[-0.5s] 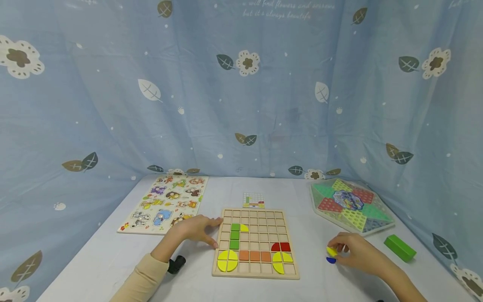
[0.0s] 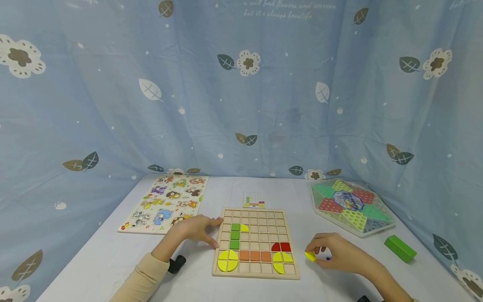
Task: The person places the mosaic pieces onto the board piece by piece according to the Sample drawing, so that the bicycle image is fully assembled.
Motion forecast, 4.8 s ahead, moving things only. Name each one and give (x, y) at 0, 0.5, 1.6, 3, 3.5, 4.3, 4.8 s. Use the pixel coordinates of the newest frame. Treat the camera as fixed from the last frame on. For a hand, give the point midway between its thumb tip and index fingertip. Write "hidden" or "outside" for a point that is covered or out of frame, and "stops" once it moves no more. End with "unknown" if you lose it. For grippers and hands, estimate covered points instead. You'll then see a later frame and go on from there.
yellow quarter-circle mosaic piece: (310, 256) (292, 262) (289, 268) stops
right hand: (311, 262) (292, 268) (289, 273) (296, 267) (319, 269) (330, 268) (319, 263)

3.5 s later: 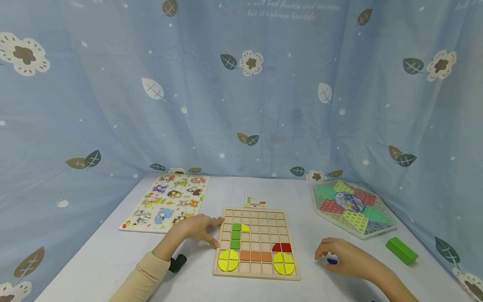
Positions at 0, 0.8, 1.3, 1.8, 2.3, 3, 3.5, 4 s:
small dark blue mosaic piece: (332, 262) (332, 262) (321, 258) (303, 254) (286, 256) (263, 260) (255, 264) (255, 265)
right hand: (320, 270) (331, 269) (320, 264) (302, 261) (283, 263) (260, 265) (252, 269) (252, 269)

